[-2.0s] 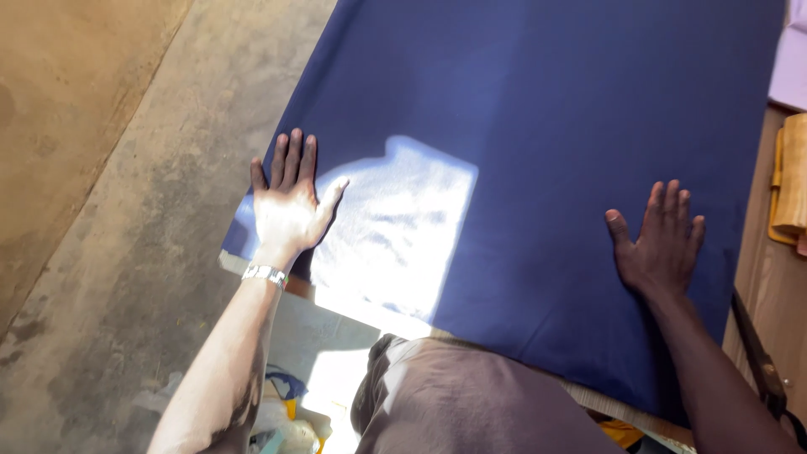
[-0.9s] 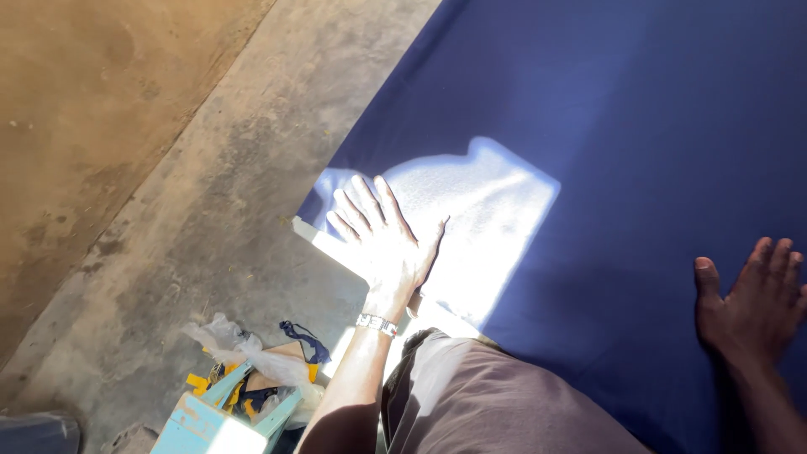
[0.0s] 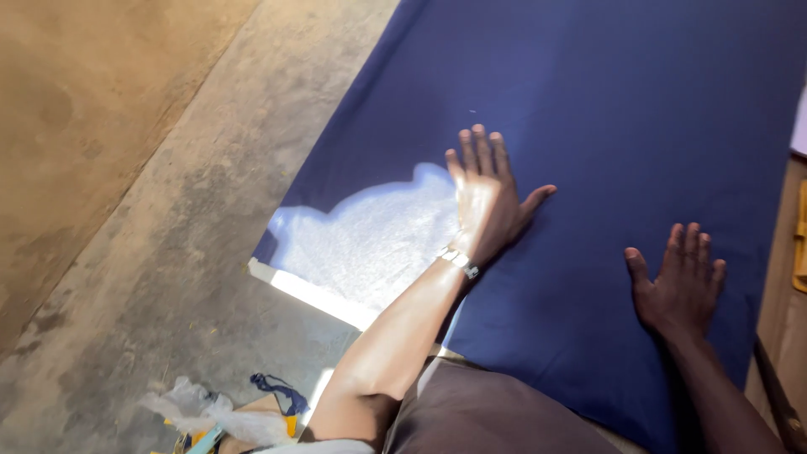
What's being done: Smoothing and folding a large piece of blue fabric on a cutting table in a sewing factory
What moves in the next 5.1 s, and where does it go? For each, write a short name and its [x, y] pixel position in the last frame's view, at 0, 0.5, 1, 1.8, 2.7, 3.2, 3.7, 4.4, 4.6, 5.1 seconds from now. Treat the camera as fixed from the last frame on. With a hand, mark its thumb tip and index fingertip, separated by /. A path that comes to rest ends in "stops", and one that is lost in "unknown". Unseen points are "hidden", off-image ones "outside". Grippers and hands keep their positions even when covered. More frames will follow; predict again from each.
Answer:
left hand: [549, 188]/[489, 136] [551, 223]/[497, 168] [524, 260]/[478, 205] [583, 194]/[543, 159] [651, 188]/[629, 133] [655, 187]/[633, 136] [387, 205]/[363, 162] [312, 210]/[296, 177] [308, 211]/[292, 179] [300, 209]/[282, 191]
right hand: [632, 253]/[681, 229] [634, 251]/[681, 227] [637, 250]/[685, 226] [636, 251]/[684, 226] [690, 183]/[750, 167] [681, 231]/[739, 211] [671, 384]/[728, 369] [670, 396]/[721, 382] [666, 394]/[716, 387] [401, 313]/[414, 316]

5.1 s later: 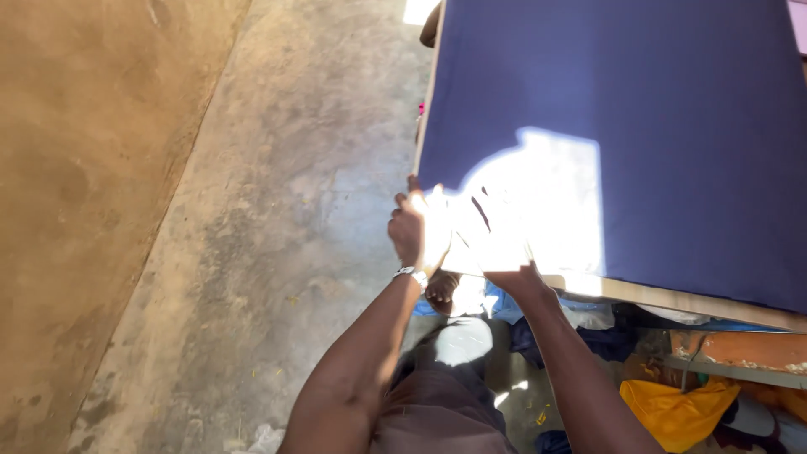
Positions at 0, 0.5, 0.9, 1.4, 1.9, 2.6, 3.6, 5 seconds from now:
navy blue fabric piece: hidden hidden hidden hidden outside [312, 79] [197, 173] [289, 97]
left hand: [440, 189]/[412, 179] [401, 280]/[402, 240] [327, 308]/[327, 301] [267, 337]/[267, 333] [106, 104]/[178, 119] [270, 191]/[277, 186] [234, 333]/[233, 333] [85, 207]/[95, 229]
right hand: [518, 274]/[526, 276] [397, 206]/[435, 166] [399, 217]/[424, 178] [345, 278]/[367, 237] [310, 119]/[323, 123] [294, 157]/[329, 148] [231, 230]/[244, 247] [474, 239]/[481, 227]

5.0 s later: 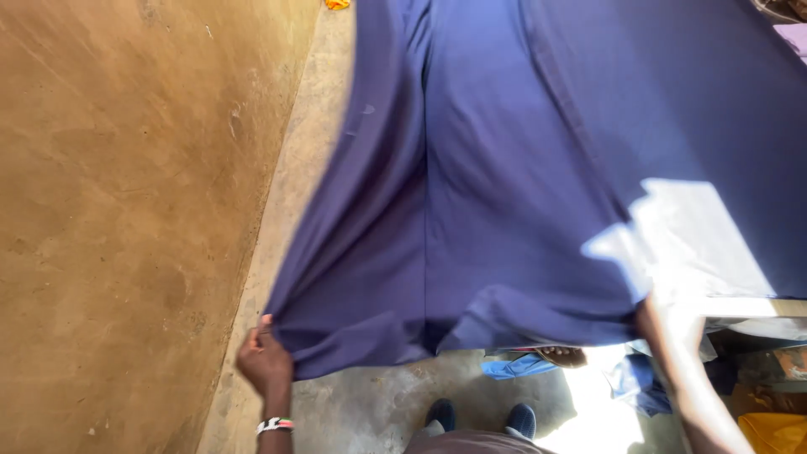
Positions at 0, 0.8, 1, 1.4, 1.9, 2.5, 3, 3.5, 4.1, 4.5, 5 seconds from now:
navy blue fabric piece: [454, 189] [463, 201] [450, 194] [463, 216] [479, 239] [454, 225] [461, 229] [457, 219] [465, 230] [468, 226] [447, 222]
left hand: [270, 313]/[274, 334] [484, 277]/[474, 280] [465, 255]/[456, 261] [458, 251]/[456, 245] [323, 309]/[323, 317] [491, 320]/[485, 316] [477, 324]/[474, 327] [487, 324]/[481, 334] [480, 339]/[481, 344] [482, 333]/[482, 343] [482, 332]/[479, 345]
right hand: [645, 287]/[645, 275] [521, 372]/[526, 371] [536, 414]/[546, 409] [549, 449]/outside [685, 357]/[690, 354] [499, 333]/[500, 329] [490, 345]/[491, 334] [491, 341]/[495, 338] [489, 351]/[489, 338] [487, 361]/[490, 352] [482, 356]/[484, 349]

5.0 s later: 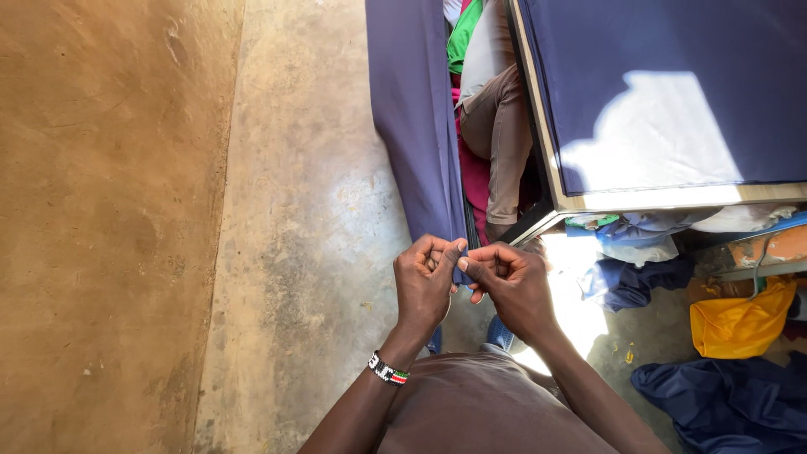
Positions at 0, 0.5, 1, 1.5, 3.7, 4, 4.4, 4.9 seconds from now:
navy blue fabric piece: [420, 126] [428, 137] [446, 127] [447, 127] outside [525, 17] [755, 34] [742, 58]
right hand: [462, 263]/[464, 256] [464, 258]/[463, 254] [472, 256]/[473, 246] [471, 257]/[474, 252] [585, 94]/[583, 118] outside outside outside

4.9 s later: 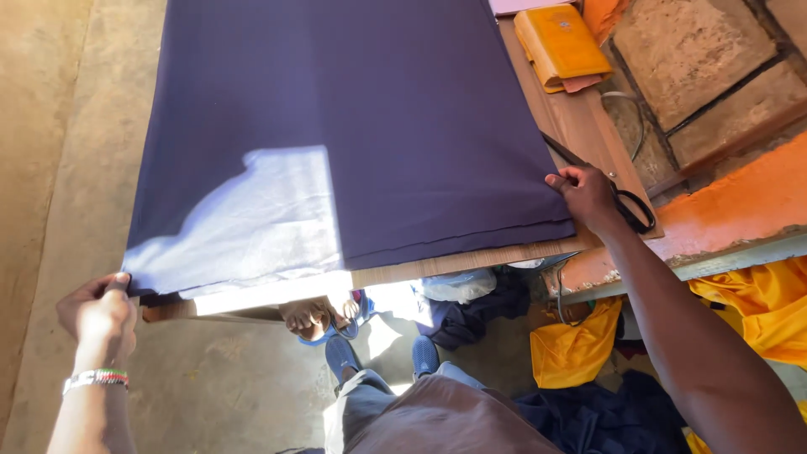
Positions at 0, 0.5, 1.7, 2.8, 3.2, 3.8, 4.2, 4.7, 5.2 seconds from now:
navy blue fabric piece: [340, 132] [338, 137] [364, 152] [358, 156] [363, 158] [353, 152] stops
left hand: [122, 274]/[124, 274] [133, 279]/[137, 275] [139, 285]/[144, 284] [138, 297]/[150, 288] [167, 267]/[148, 260] [420, 220]/[385, 174] [420, 220]/[383, 179] [422, 220]/[383, 178] [244, 234]/[172, 232]
right hand: [546, 176]/[554, 181] [548, 188]/[557, 189] [553, 196]/[564, 196] [551, 199]/[563, 196] [549, 199]/[562, 196] [552, 205]/[564, 202] [510, 185]/[523, 162] [495, 197]/[524, 163] [497, 201]/[524, 165]

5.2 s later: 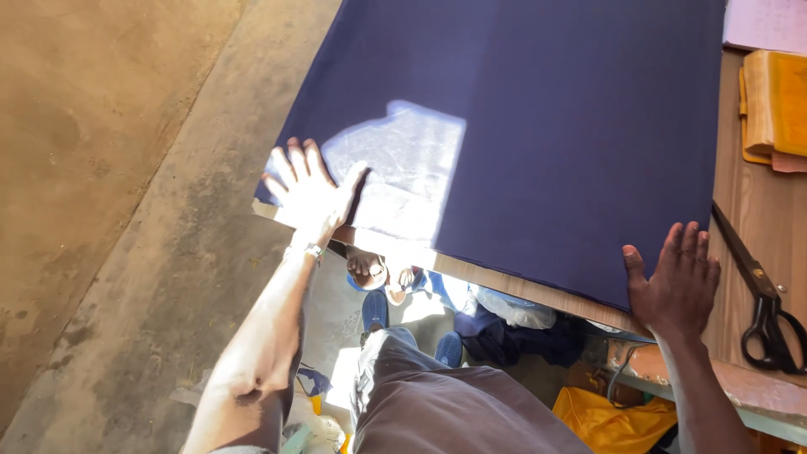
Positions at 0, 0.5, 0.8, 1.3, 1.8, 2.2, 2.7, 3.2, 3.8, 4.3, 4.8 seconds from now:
left hand: [367, 169]/[310, 141] [349, 179]/[292, 153] [350, 178]/[294, 153] [545, 166]/[515, 106] [548, 171]/[520, 105] [556, 168]/[523, 111] [554, 173]/[522, 116] [559, 171]/[527, 117] [499, 148]/[465, 108] [366, 177]/[305, 158] [342, 141]/[289, 121]
right hand: [629, 250]/[681, 225] [630, 252]/[680, 226] [628, 250]/[678, 224] [630, 247]/[681, 218] [631, 250]/[678, 222] [614, 170]/[668, 144] [641, 166]/[700, 146] [627, 204]/[687, 181] [644, 237]/[705, 216] [649, 236]/[709, 219] [647, 243]/[709, 223]

